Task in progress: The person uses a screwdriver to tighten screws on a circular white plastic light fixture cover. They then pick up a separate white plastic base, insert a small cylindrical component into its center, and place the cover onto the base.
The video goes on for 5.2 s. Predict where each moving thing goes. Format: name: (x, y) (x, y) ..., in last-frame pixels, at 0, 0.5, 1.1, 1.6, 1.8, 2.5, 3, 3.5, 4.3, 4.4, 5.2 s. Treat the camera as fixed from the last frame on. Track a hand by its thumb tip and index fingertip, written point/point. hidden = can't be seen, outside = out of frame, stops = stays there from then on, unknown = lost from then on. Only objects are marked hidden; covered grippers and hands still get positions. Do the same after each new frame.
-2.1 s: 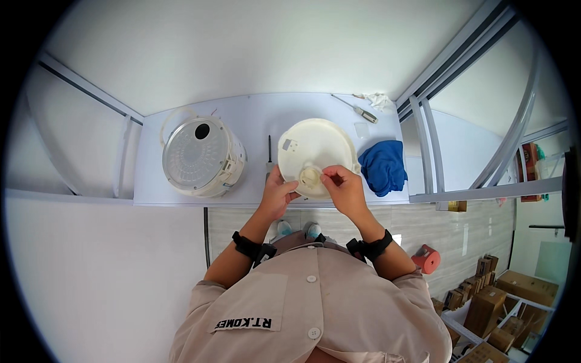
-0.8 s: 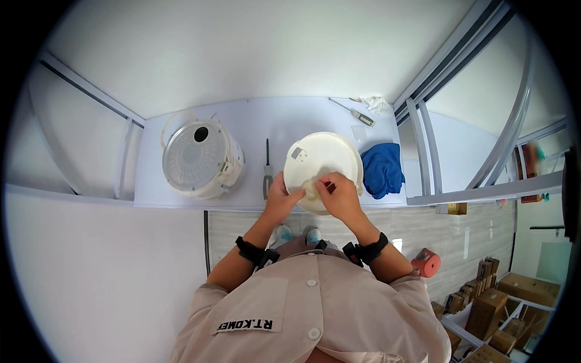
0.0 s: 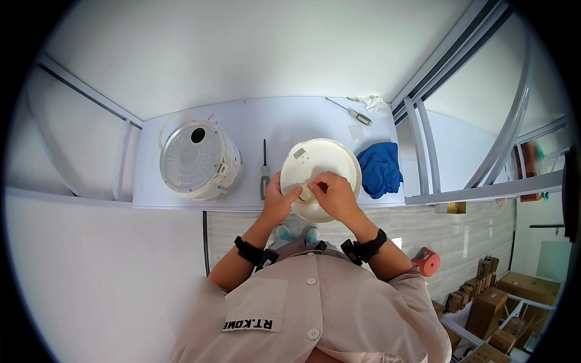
round white plastic lid: (320, 178) (315, 171) (322, 177) (304, 181) (292, 185) (271, 197) (282, 198) (288, 194) (318, 177) stops
small cream cylindrical plug: hidden hidden hidden hidden hidden (315, 157) (317, 157) (323, 152) (345, 167) (345, 167) (335, 185)
left hand: (299, 187)/(294, 171) (295, 182)/(289, 167) (303, 185)/(296, 170) (286, 195)/(277, 178) (275, 198)/(265, 182) (253, 212)/(243, 196) (262, 208)/(256, 192) (266, 202)/(261, 187) (298, 182)/(293, 167) stops
right hand: (311, 187)/(315, 186) (304, 198)/(312, 188) (303, 185)/(316, 189) (295, 190)/(306, 192) (289, 196)/(300, 196) (320, 170)/(322, 161) (316, 168)/(318, 146) (319, 162)/(324, 145) (338, 182)/(349, 159) (338, 182)/(349, 159) (337, 192)/(338, 179)

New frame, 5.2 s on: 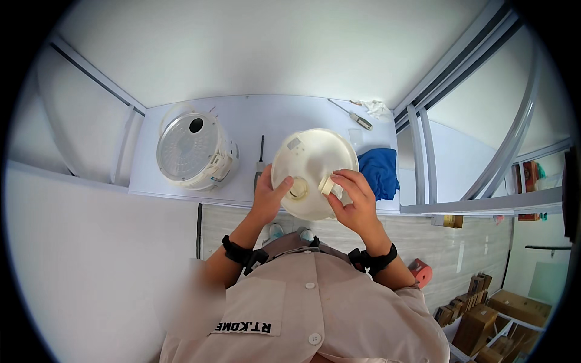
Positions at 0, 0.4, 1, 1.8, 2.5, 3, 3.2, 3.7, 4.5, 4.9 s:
round white plastic lid: (315, 173) (316, 174) (316, 169) (314, 165) (310, 157) (308, 155) (307, 154) stops
small cream cylindrical plug: (327, 185) (325, 186) (316, 192) (326, 185) (302, 181) (299, 178) (298, 178) (299, 176) (302, 173) (304, 179)
left hand: (290, 177)/(287, 164) (289, 176)/(288, 165) (288, 173)/(288, 163) (288, 169)/(287, 158) (287, 168)/(283, 154) (281, 166)/(280, 153) (281, 165)/(278, 152) (279, 162)/(277, 150) stops
right hand: (329, 192)/(330, 179) (328, 196)/(327, 182) (316, 204)/(317, 189) (325, 198)/(328, 179) (304, 195)/(303, 178) (300, 192)/(302, 174) (299, 190)/(302, 172) (299, 188)/(303, 170) (307, 185)/(304, 164) (308, 191)/(303, 175)

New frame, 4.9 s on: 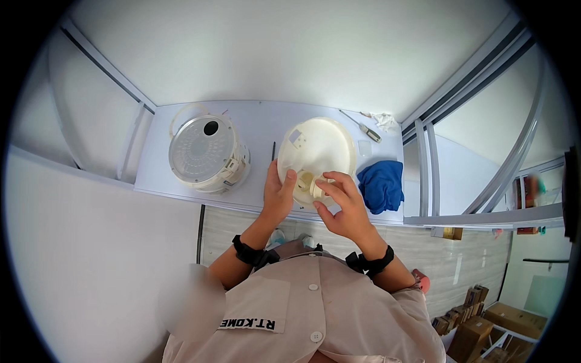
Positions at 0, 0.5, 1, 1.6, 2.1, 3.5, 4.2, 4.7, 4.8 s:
round white plastic lid: (317, 161) (318, 160) (315, 160) (317, 161) (319, 160) (288, 202) (325, 179) (302, 178) (294, 181)
small cream cylindrical plug: (317, 188) (316, 187) (311, 189) (307, 185) (309, 181) (270, 216) hidden hidden hidden
left hand: (291, 168)/(290, 158) (293, 168)/(290, 157) (290, 171)/(288, 160) (292, 172)/(289, 159) (298, 177)/(292, 161) (257, 201)/(260, 188) (269, 181)/(288, 174) (277, 202)/(278, 169) (270, 207)/(271, 174)
right hand: (320, 200)/(316, 184) (315, 200)/(319, 180) (310, 201)/(312, 182) (308, 197)/(310, 178) (306, 192)/(313, 175) (322, 189)/(320, 184) (349, 199)/(349, 191) (325, 212)/(320, 197) (328, 208)/(328, 188)

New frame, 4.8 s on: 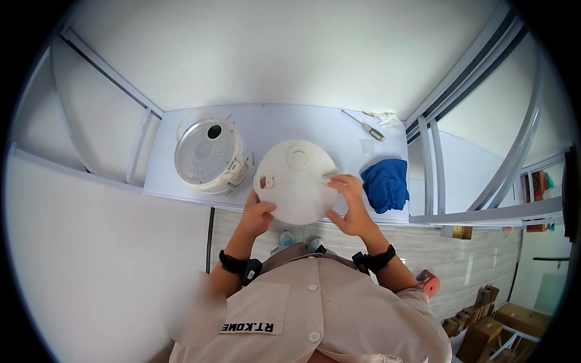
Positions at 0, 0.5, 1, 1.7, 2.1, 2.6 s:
round white plastic lid: (296, 181) (272, 207) (273, 211) (305, 197) (320, 192) (317, 185)
curved white plastic handle: (305, 160) (305, 160) (305, 165) (384, 166) (375, 179) (339, 175)
left hand: (273, 208)/(274, 175) (251, 236)/(251, 206) (253, 239)/(251, 209) (278, 217)/(278, 181) (299, 212)/(296, 175) (301, 208)/(297, 173)
right hand: (330, 208)/(330, 187) (313, 191)/(317, 176) (314, 185)/(316, 170) (385, 166)/(372, 159) (374, 177)/(364, 167) (334, 189)/(322, 177)

